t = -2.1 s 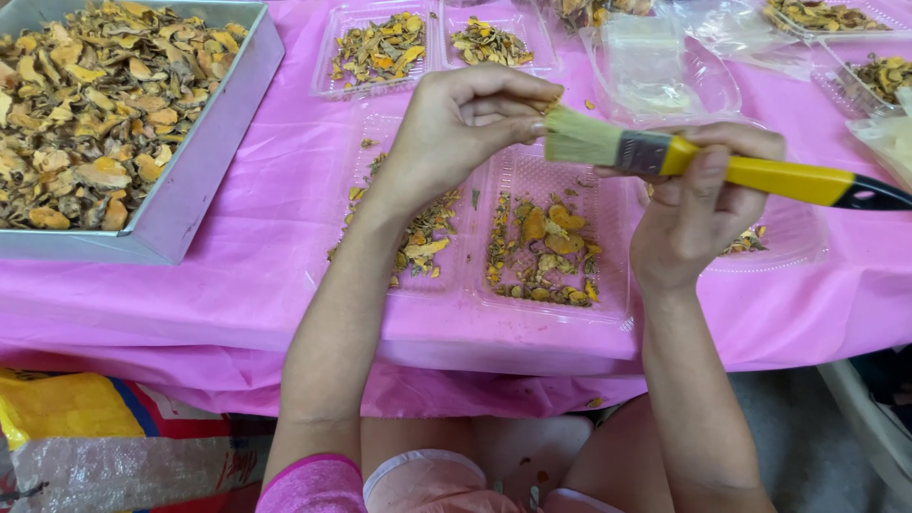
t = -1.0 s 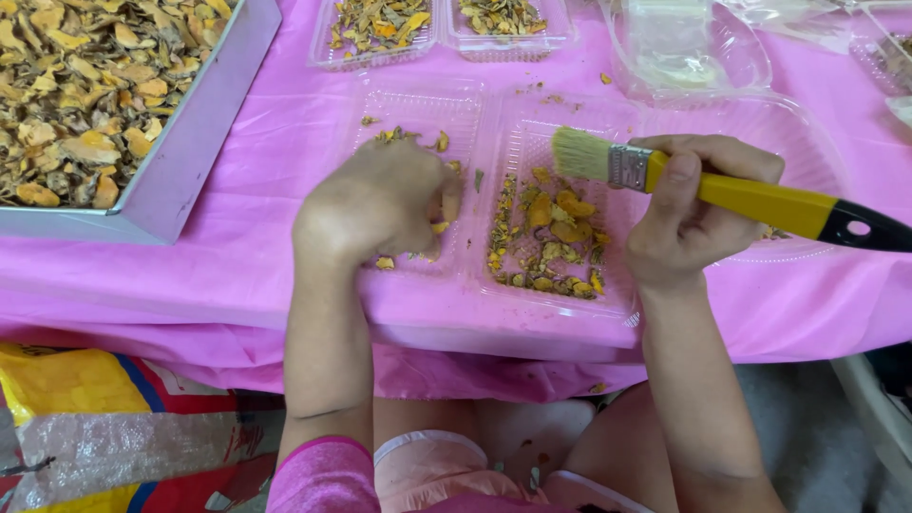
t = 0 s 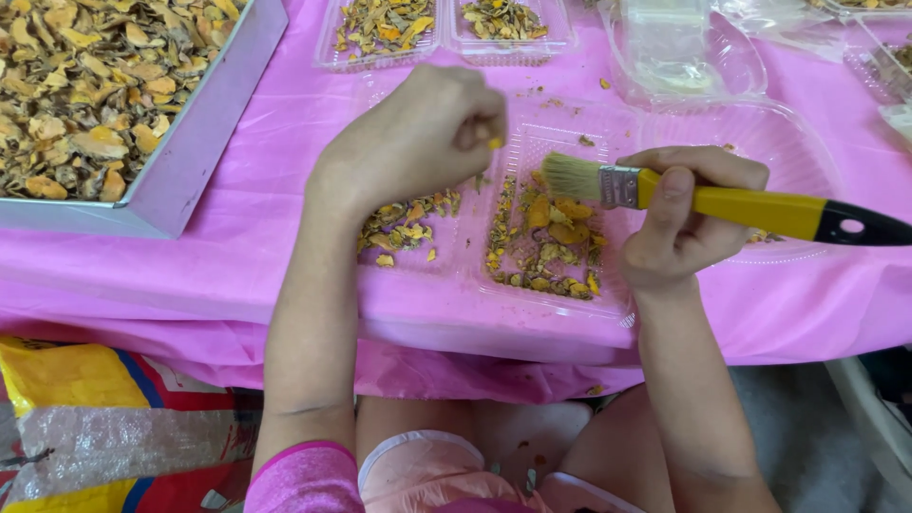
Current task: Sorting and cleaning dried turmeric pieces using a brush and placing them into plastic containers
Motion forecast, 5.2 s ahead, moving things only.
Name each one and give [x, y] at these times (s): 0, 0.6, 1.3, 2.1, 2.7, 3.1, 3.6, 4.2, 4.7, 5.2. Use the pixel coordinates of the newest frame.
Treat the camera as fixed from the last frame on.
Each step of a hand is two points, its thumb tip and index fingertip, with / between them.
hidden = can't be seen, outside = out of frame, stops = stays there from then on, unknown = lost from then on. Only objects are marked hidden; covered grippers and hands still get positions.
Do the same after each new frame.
yellow-handled paintbrush: [720, 204] [747, 205] [773, 209] [750, 202] [745, 204] [744, 206] [705, 211] [739, 198] [755, 190] [767, 218]
long turmeric slice: [494, 143] [579, 127] [588, 147] [575, 134] [580, 119] [575, 136] [568, 136] [577, 118] [566, 142] [546, 215]
left hand: [466, 137]/[474, 147] [577, 121]/[608, 104] [586, 150]/[607, 121] [566, 134]/[609, 109] [583, 134]/[606, 107] [585, 135]/[607, 112] [586, 127]/[604, 108] [583, 135]/[596, 112] [582, 135]/[596, 106] [506, 108]/[521, 94]
right hand: [684, 170]/[676, 163] [772, 182]/[761, 180] [795, 191]/[776, 184] [775, 183]/[755, 178] [773, 182]/[748, 179] [767, 190]/[751, 184] [667, 183]/[664, 180] [746, 177]/[734, 180] [768, 174]/[761, 169] [805, 198]/[787, 187]

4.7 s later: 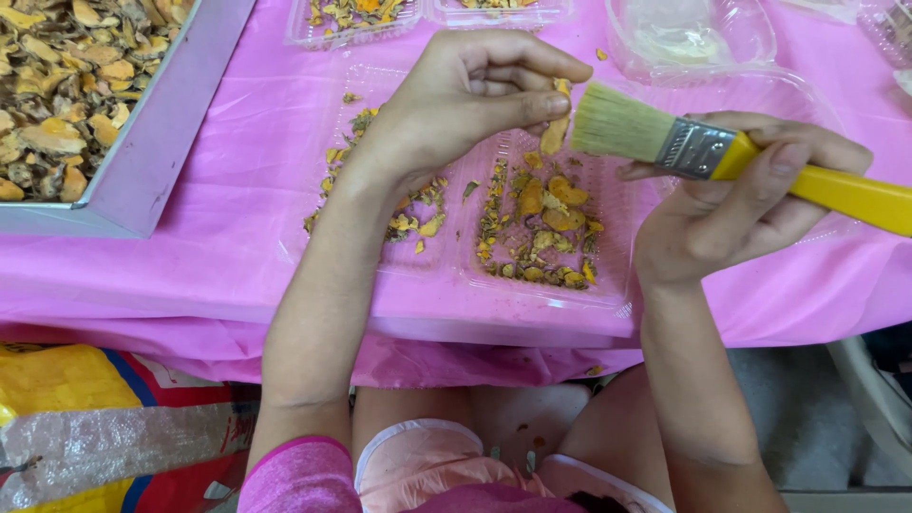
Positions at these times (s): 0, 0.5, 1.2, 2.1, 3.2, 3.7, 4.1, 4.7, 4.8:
yellow-handled paintbrush: [762, 165] [775, 197] [751, 174] [754, 152] [810, 141] [779, 168] [765, 189] stops
long turmeric slice: [556, 117] [536, 196] stops
orange turmeric piece: hidden hidden hidden [600, 73] [613, 111] hidden hidden hidden hidden
small yellow turmeric piece: hidden hidden hidden hidden hidden hidden [433, 150] [453, 133] [479, 137]
left hand: [573, 108]/[588, 75] [488, 80]/[504, 64] [341, 142]/[366, 158] [589, 83]/[602, 50] [609, 112]/[641, 95] [508, 84]/[551, 77] [422, 174]/[417, 134] [456, 143]/[449, 138] [488, 154]/[476, 143]
right hand: [778, 147]/[770, 142] [820, 175]/[799, 162] [790, 147]/[768, 146] [805, 128]/[788, 116] [844, 111]/[807, 137] [820, 141]/[808, 134] [800, 159]/[771, 162] [770, 152]/[741, 146] [771, 152]/[729, 147]

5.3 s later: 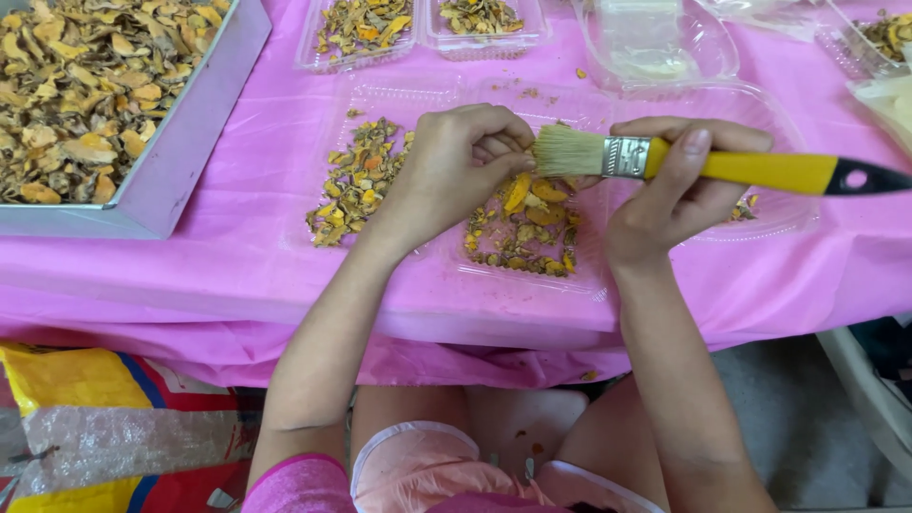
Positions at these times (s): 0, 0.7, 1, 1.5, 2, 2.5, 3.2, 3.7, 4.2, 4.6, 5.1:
yellow-handled paintbrush: [712, 165] [709, 168] [720, 186] [735, 209] [733, 205] [713, 199] [710, 193] [704, 187] [702, 184] [703, 177] [667, 167]
left hand: [523, 161]/[530, 153] [529, 146]/[557, 142] [526, 150]/[556, 140] [591, 128]/[613, 134] [621, 117]/[617, 131] [405, 165]/[425, 137] [417, 156]/[408, 154] [413, 152]/[405, 162] [406, 152]/[413, 160] [419, 138]/[408, 140] [401, 127]/[383, 124]
right hand: [695, 133]/[675, 132] [713, 137]/[689, 139] [746, 160]/[725, 159] [786, 208]/[767, 183] [787, 196]/[739, 175] [750, 171]/[731, 163] [729, 155]/[716, 157] [716, 153]/[703, 155] [706, 155]/[693, 156] [691, 152]/[677, 150] [633, 149]/[619, 153]

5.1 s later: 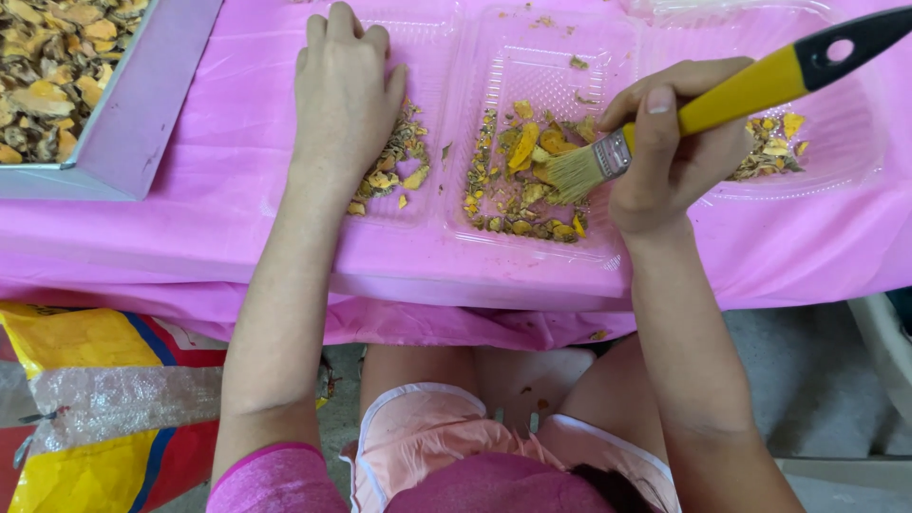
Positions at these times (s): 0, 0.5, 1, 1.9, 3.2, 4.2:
yellow-handled paintbrush: [705, 110] [693, 109] [702, 113] [733, 84] [750, 177] [693, 175]
left hand: [392, 66]/[371, 63] [371, 61]/[364, 71] [359, 65]/[382, 63] [546, 70]/[555, 52] [532, 6]/outside [353, 187]/[363, 139]
right hand: [664, 87]/[646, 92] [658, 88]/[644, 96] [692, 83]/[669, 84] [757, 57]/[737, 60] [749, 142]/[725, 137] [738, 148]/[714, 150]

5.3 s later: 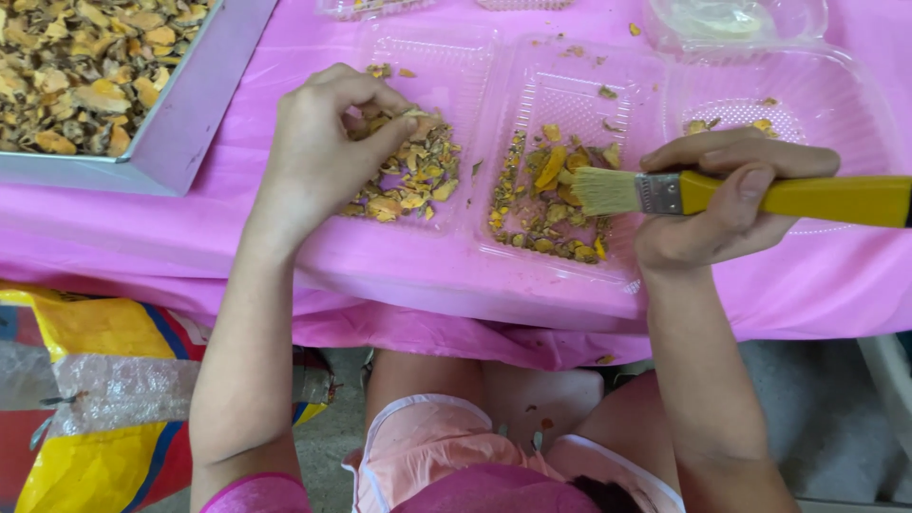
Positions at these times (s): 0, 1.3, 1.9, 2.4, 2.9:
yellow-handled paintbrush: [741, 197] [737, 138] [751, 108] stops
brownish turmeric piece: [422, 123] [582, 60] [578, 64] [586, 74] [580, 87]
left hand: [416, 119]/[417, 116] [577, 71]/[582, 60] [562, 81]/[564, 68] [569, 91]/[572, 84] [560, 100]/[571, 98]
right hand: [763, 169]/[737, 162] [761, 96]/[700, 93] [747, 78]/[706, 74] [750, 81]/[704, 80] [741, 85]/[697, 85]

